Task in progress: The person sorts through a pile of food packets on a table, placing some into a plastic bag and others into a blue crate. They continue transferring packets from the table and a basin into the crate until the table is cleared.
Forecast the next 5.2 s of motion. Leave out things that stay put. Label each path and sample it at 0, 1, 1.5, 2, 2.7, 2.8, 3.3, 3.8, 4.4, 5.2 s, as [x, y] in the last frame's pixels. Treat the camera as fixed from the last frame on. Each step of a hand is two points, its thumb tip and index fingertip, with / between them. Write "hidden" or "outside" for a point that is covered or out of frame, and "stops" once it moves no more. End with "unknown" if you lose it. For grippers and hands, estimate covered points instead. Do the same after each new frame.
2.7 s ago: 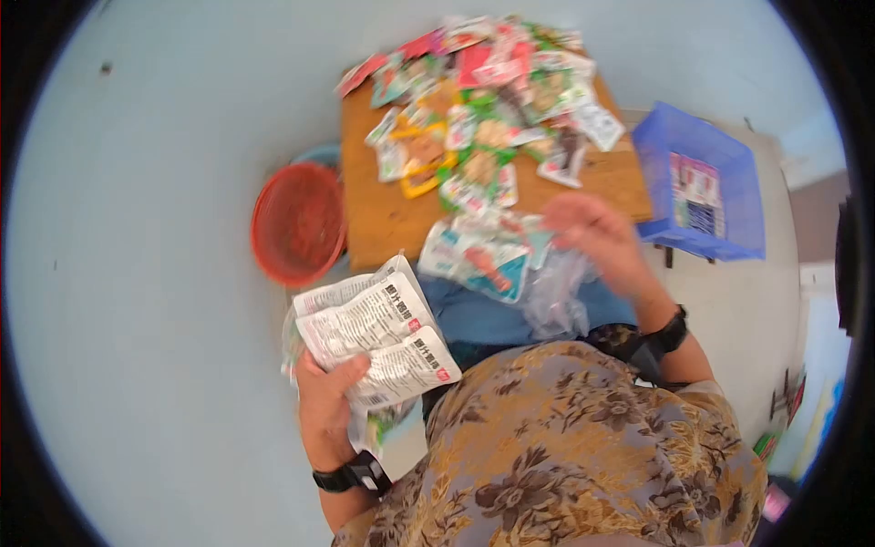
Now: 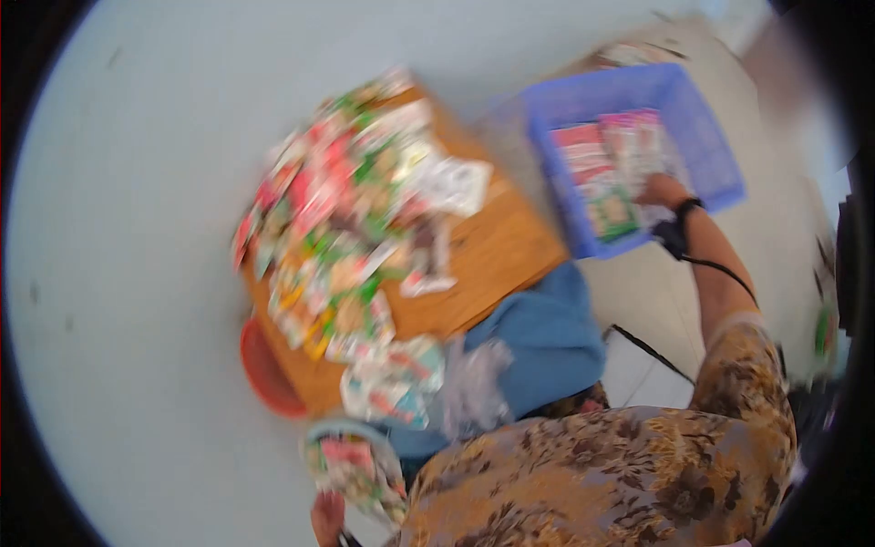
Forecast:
bundle of white food packets: [648, 178] [644, 158] [642, 167] [641, 180] stops
bagged green and white snack packets: [344, 477] [362, 474] [358, 477] [325, 488] [415, 338] [447, 318] [664, 147] [636, 199] [631, 171] [688, 123]
left hand: [321, 493]/[326, 490] [355, 483]/[344, 482] [355, 486]/[345, 478] [318, 503]/[315, 486] [397, 372]/[396, 329] [424, 350]/[423, 307] [564, 265]/[548, 237] [644, 210]/[620, 168] [623, 181]/[611, 162] [568, 215]/[559, 187]
right hand: [638, 200]/[648, 191] [600, 178]/[603, 158] [568, 204]/[575, 179] [520, 240]/[518, 217] [449, 362]/[436, 310] [482, 343]/[469, 297] [688, 160]/[682, 136] [670, 218]/[651, 179] [681, 192]/[651, 166] [715, 135]/[703, 126]

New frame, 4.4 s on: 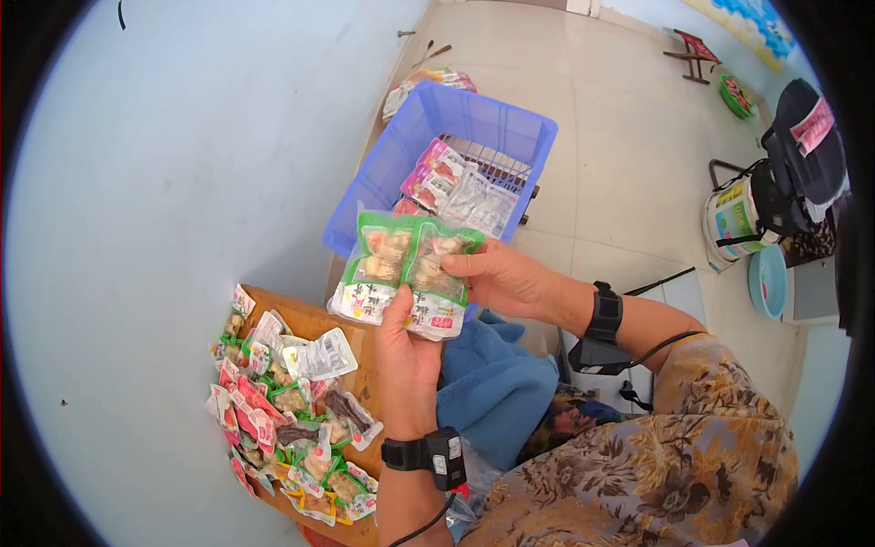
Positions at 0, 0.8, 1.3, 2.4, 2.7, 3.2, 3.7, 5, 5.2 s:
bagged green and white snack packets: [407, 269] [457, 139] [459, 127] [470, 135] [471, 132] [469, 129] [452, 129] stops
left hand: [404, 287]/[398, 266] [420, 316]/[397, 301] [417, 315]/[399, 306] [420, 316]/[404, 312] [419, 317]/[404, 313] [418, 317]/[406, 313] [419, 317]/[406, 313] [417, 319]/[405, 317] [412, 320]/[399, 317]
right hand: [442, 262]/[419, 249] [486, 124]/[474, 125] [495, 125]/[485, 131] [490, 140]/[501, 143] [485, 138]/[497, 142] [486, 126]/[496, 133] [468, 132]/[478, 135] [426, 161]/[423, 150] [383, 207]/[376, 201]

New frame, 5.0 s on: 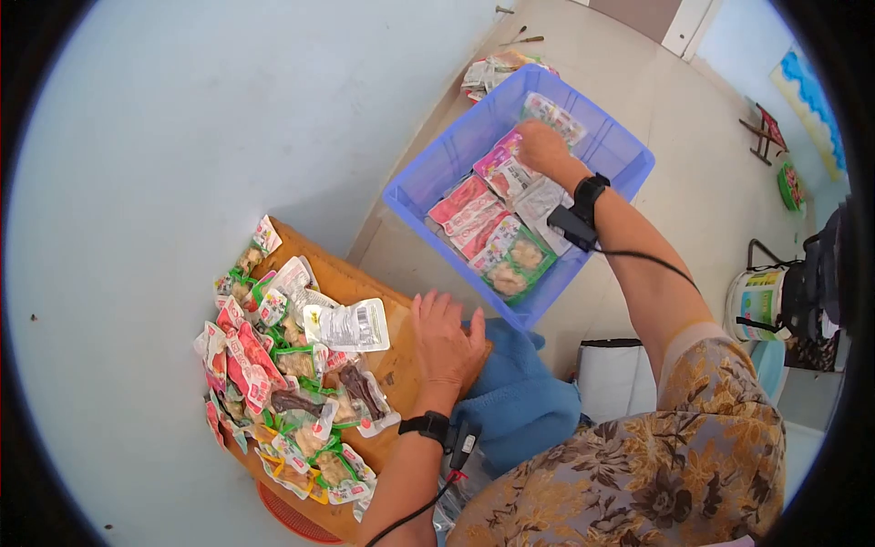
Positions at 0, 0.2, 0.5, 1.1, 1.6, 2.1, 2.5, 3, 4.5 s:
left hand: [476, 315]/[462, 308] [471, 315]/[456, 306] [465, 389]/[457, 371] outside outside outside outside outside outside/[357, 531]
right hand: [519, 146]/[518, 133] [484, 182]/[476, 173] [448, 367]/[435, 355] [401, 501]/[394, 489] [404, 511]/[399, 498] [400, 505]/[399, 491] [405, 495]/[403, 483] [403, 489]/[403, 477] outside

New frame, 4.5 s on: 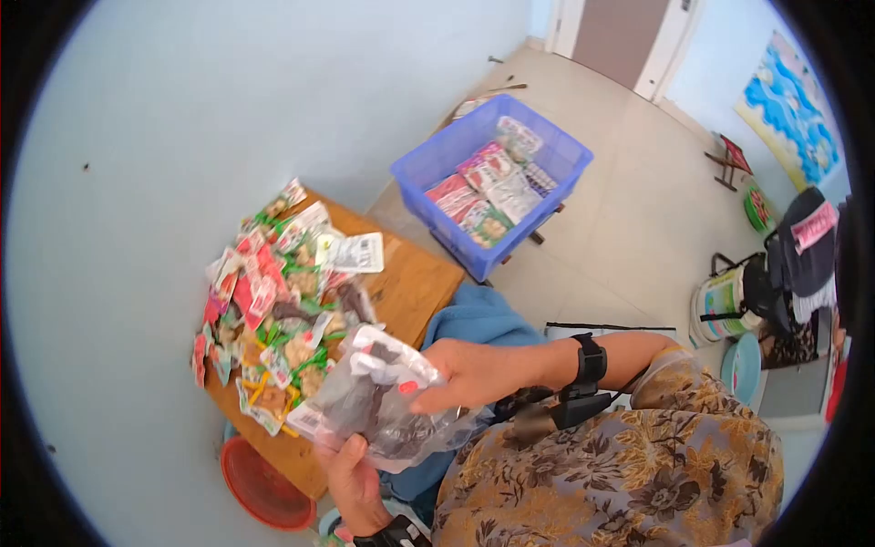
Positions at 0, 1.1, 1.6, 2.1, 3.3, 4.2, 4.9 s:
bagged dark meat packets: [380, 401] [546, 150] [549, 161] stops
left hand: [364, 440]/[333, 392] [433, 326]/[424, 299] [432, 326]/[424, 299] [433, 327]/[424, 299] [430, 326]/[422, 298] [348, 467]/[328, 458] outside
right hand: [418, 413]/[409, 407] [547, 144]/[556, 145] [550, 148]/[561, 151] [550, 151]/[560, 151] [550, 152]/[550, 152] [389, 331]/[399, 333] [373, 371]/[381, 371]

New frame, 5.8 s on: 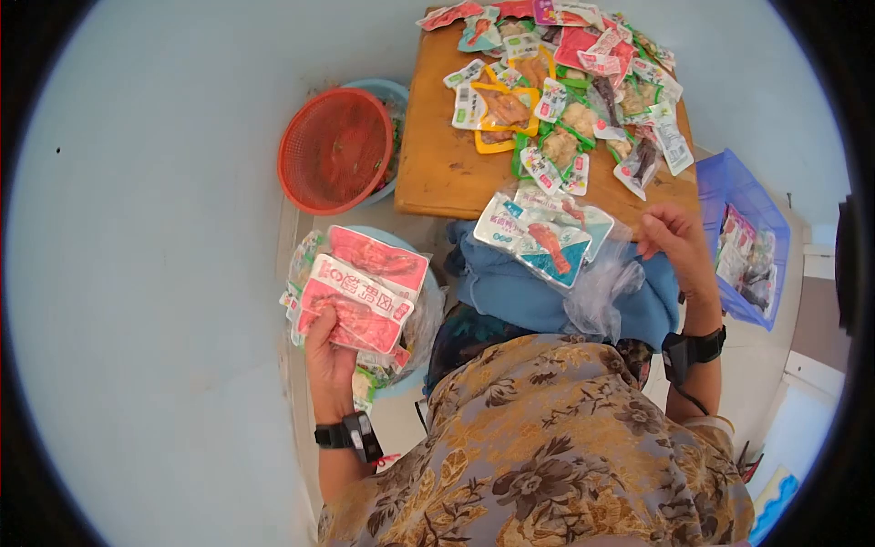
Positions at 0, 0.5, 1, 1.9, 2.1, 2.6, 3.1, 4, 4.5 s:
bundle of red snack packets: [361, 290] [694, 218] [759, 253] [707, 206] [701, 205] [711, 206] [728, 211] stops
left hand: [333, 306]/[329, 285] [611, 214]/[595, 180] [717, 254]/[712, 236] [666, 330]/[661, 322] [665, 326]/[661, 318] [670, 324]/[667, 317] [575, 270]/[583, 260] [301, 270]/[281, 264] [315, 264]/[304, 259]
right hand: [648, 217]/[642, 222] [696, 231]/[674, 195] [762, 265]/[760, 246] [710, 222]/[706, 221] [702, 220]/[699, 220] [708, 222]/[707, 221] [741, 232]/[740, 226] [710, 232]/[707, 224] [705, 241]/[701, 236]

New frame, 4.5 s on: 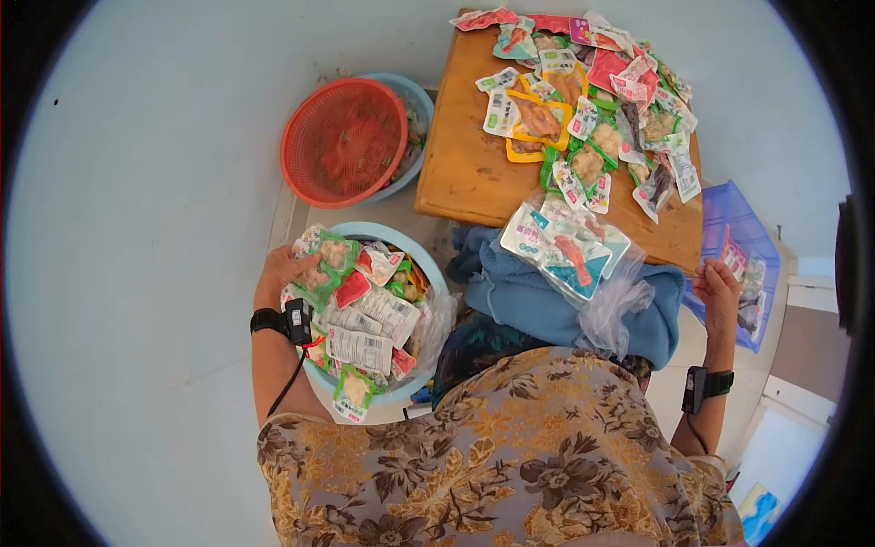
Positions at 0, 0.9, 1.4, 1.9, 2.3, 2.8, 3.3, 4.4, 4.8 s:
bundle of green snack packets: [323, 265] [303, 279] [315, 276] [698, 274] [742, 313] [781, 311] [775, 283] [728, 268] [717, 266]
left hand: [319, 258]/[306, 252] [288, 271]/[289, 264] [298, 270]/[298, 259] [630, 246]/[619, 227] [698, 278]/[691, 266] [705, 276]/[694, 271] [678, 282]/[679, 271] stops
right hand: [711, 266]/[707, 261] [703, 260]/[698, 256] [703, 261]/[697, 256] [689, 291]/[671, 245] [719, 302]/[710, 278] [756, 304]/[751, 289] [764, 283]/[762, 278] [712, 268]/[710, 255] [700, 265]/[701, 249]

